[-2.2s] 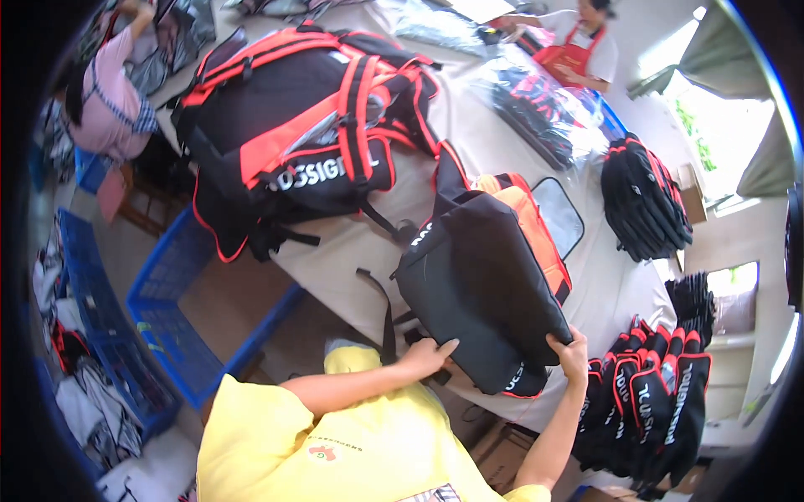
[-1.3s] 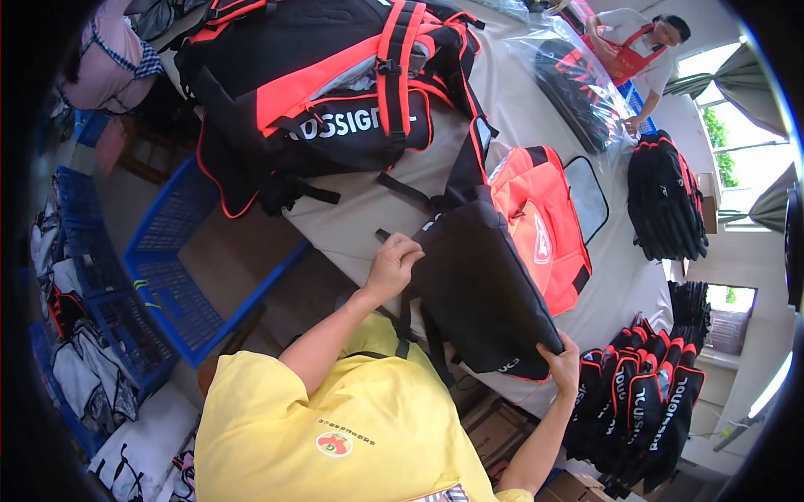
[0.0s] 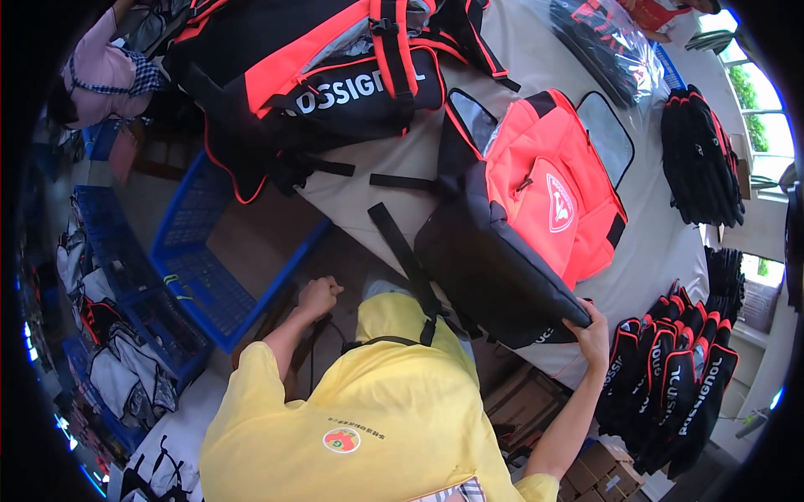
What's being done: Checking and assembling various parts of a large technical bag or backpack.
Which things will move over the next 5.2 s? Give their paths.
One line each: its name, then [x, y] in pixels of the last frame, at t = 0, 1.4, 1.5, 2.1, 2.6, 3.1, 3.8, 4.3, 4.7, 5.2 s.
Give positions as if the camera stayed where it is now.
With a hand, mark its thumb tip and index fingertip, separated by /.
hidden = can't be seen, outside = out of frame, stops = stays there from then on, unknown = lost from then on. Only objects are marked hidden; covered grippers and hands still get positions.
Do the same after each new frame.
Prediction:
neon red and black Rossignol backpack: [525, 211] [534, 217] [535, 218] [561, 237] [555, 236] [549, 239] [560, 242] [555, 231] [555, 234] [550, 237]
left hand: [336, 296]/[334, 293] [368, 253]/[362, 236] [398, 241]/[389, 227] [484, 243]/[508, 200] [446, 292]/[476, 273] [436, 290]/[467, 268] [471, 293]/[475, 270] [483, 298]/[484, 236] [467, 275]/[476, 226] [397, 291]/[390, 273]
right hand: [565, 322]/[572, 300] [559, 316]/[564, 296] [556, 311]/[561, 291] [569, 319]/[578, 297] [516, 350]/[532, 331] outside [593, 376]/[594, 362] [584, 230]/[577, 231] [512, 381]/[503, 366] [494, 362]/[489, 349]

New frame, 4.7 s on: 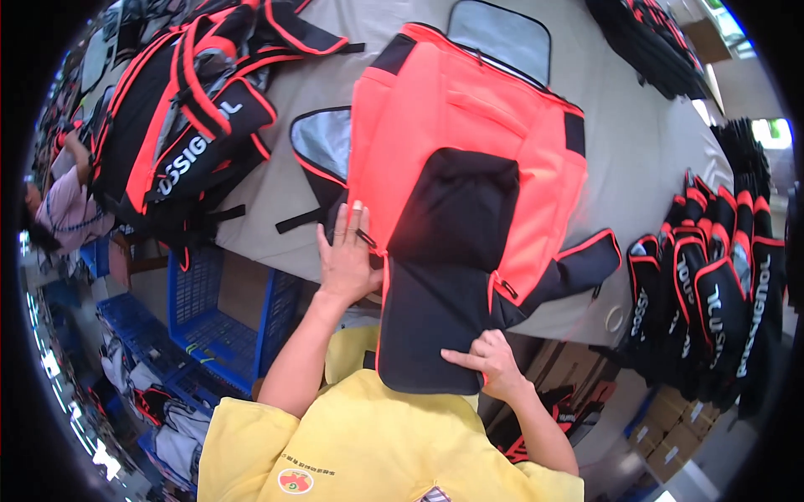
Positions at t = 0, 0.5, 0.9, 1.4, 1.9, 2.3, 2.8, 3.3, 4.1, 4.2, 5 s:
neon red and black Rossignol backpack: [462, 176] [465, 181] [467, 182] [458, 174] [462, 172] [458, 173] [448, 174] [460, 187] [445, 185] [445, 170] [455, 175]
left hand: [385, 261]/[363, 208] [312, 302]/[299, 288] [452, 284]/[449, 258] [448, 294]/[450, 269] [447, 291]/[457, 267] [440, 302]/[444, 275] [411, 273]/[432, 247] [407, 287]/[435, 272] [403, 244]/[387, 219] [405, 219]/[384, 173] [422, 154]/[431, 124]
right hand: [472, 367]/[444, 354] [453, 347]/[438, 334] [464, 291]/[464, 274] [475, 174]/[477, 174] [452, 308]/[463, 294] [461, 268]/[465, 262] [465, 191]/[463, 183] [467, 234]/[467, 215] [501, 223]/[498, 210] [547, 200]/[558, 191] [454, 88]/[460, 91]

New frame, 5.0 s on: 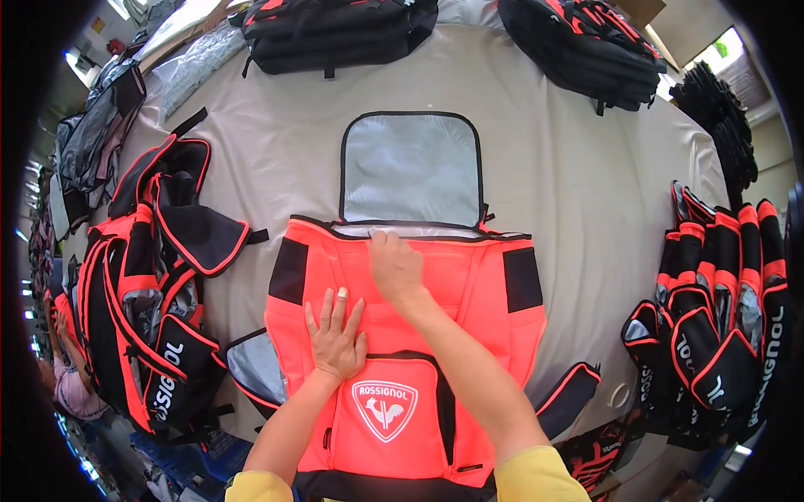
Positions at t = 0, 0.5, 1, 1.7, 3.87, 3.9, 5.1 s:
neon red and black Rossignol backpack: [402, 351] [397, 345] [390, 349] [390, 340] [395, 358] [396, 359] [393, 366]
left hand: [363, 334]/[361, 302] [360, 336]/[354, 302] [358, 338]/[351, 304] [368, 332]/[362, 299] [297, 304]/[305, 289] [296, 304]/[304, 290] [309, 321]/[305, 292]
right hand: [373, 244]/[381, 244] [449, 242]/[449, 233] [522, 190]/[511, 196] [395, 251]/[407, 234] [346, 289]/[354, 286] [345, 289]/[354, 286] [357, 287]/[364, 283]

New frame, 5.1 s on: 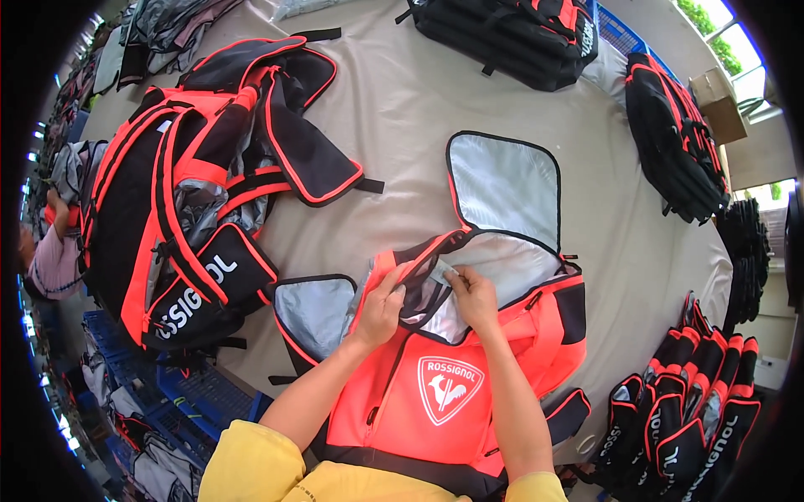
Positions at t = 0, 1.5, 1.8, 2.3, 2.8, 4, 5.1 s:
left hand: [401, 290]/[408, 262] [498, 360]/[515, 321] [491, 382]/[512, 367] [493, 381]/[511, 365] [479, 288]/[483, 276] [496, 297]/[495, 295] [342, 367]/[319, 341]
right hand: [447, 275]/[450, 273] [526, 399]/[525, 386] [529, 398]/[530, 388] [514, 393]/[564, 379] [506, 372]/[541, 363] [504, 372]/[538, 363] [504, 360]/[536, 354]

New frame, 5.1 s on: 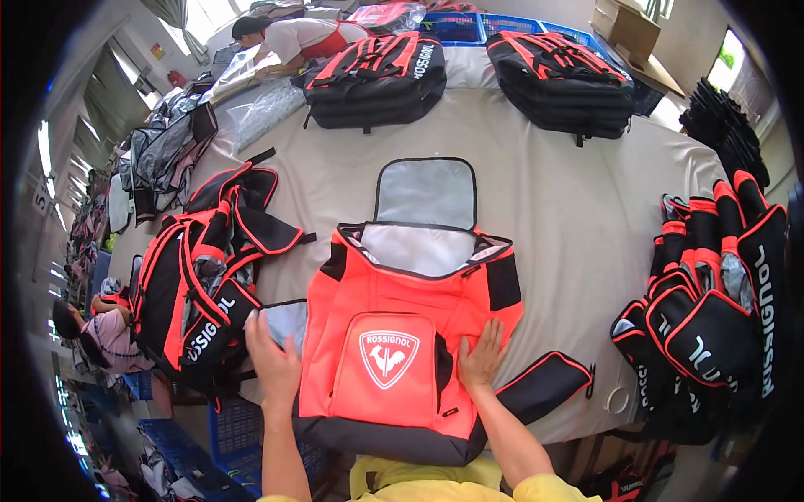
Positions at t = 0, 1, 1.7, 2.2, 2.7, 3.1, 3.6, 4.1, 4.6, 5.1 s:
small clear plastic bottle with red cap: hidden hidden hidden hidden [501, 362] [498, 360] [504, 448] [537, 496] [491, 270] [494, 263]
left hand: [286, 338]/[262, 312] [458, 252]/[451, 228] [455, 265]/[448, 241] [446, 338]/[453, 311] unknown
right hand: [464, 339]/[490, 321] [466, 380]/[497, 357] [460, 346]/[488, 328] [480, 461]/[477, 458] [471, 382]/[473, 378] [491, 351]/[493, 351] [506, 440]/[515, 439] outside/[564, 495] [471, 292]/[494, 256] [480, 280]/[502, 255]

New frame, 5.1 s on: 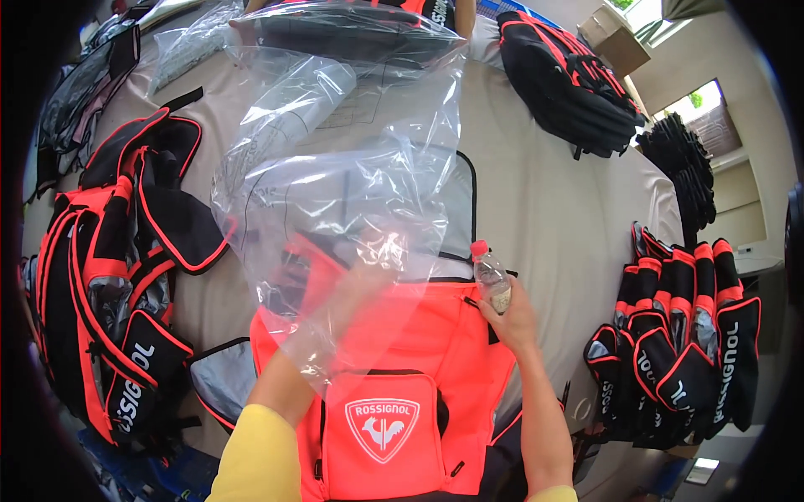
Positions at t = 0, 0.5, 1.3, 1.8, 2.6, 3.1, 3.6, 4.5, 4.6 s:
neon red and black Rossignol backpack: [387, 374] [380, 390] [346, 412] [346, 398] stops
small clear plastic bottle with red cap: [494, 281] [514, 325] [516, 347] [504, 339] [531, 332] [553, 332] stops
left hand: [417, 258]/[426, 233] [453, 312]/[441, 281] [447, 336]/[452, 328] [449, 341]/[460, 327] [450, 338]/[456, 325] [450, 349]/[464, 336] [457, 346]/[457, 335] [452, 348]/[464, 332] [452, 348]/[464, 333]
right hand: [481, 303]/[506, 276] [505, 332]/[507, 323] [516, 369]/[536, 336] [512, 358]/[522, 327] [522, 351]/[543, 321] [474, 325]/[478, 336] [474, 327]/[481, 341] [467, 317]/[475, 332] [464, 316]/[474, 332]

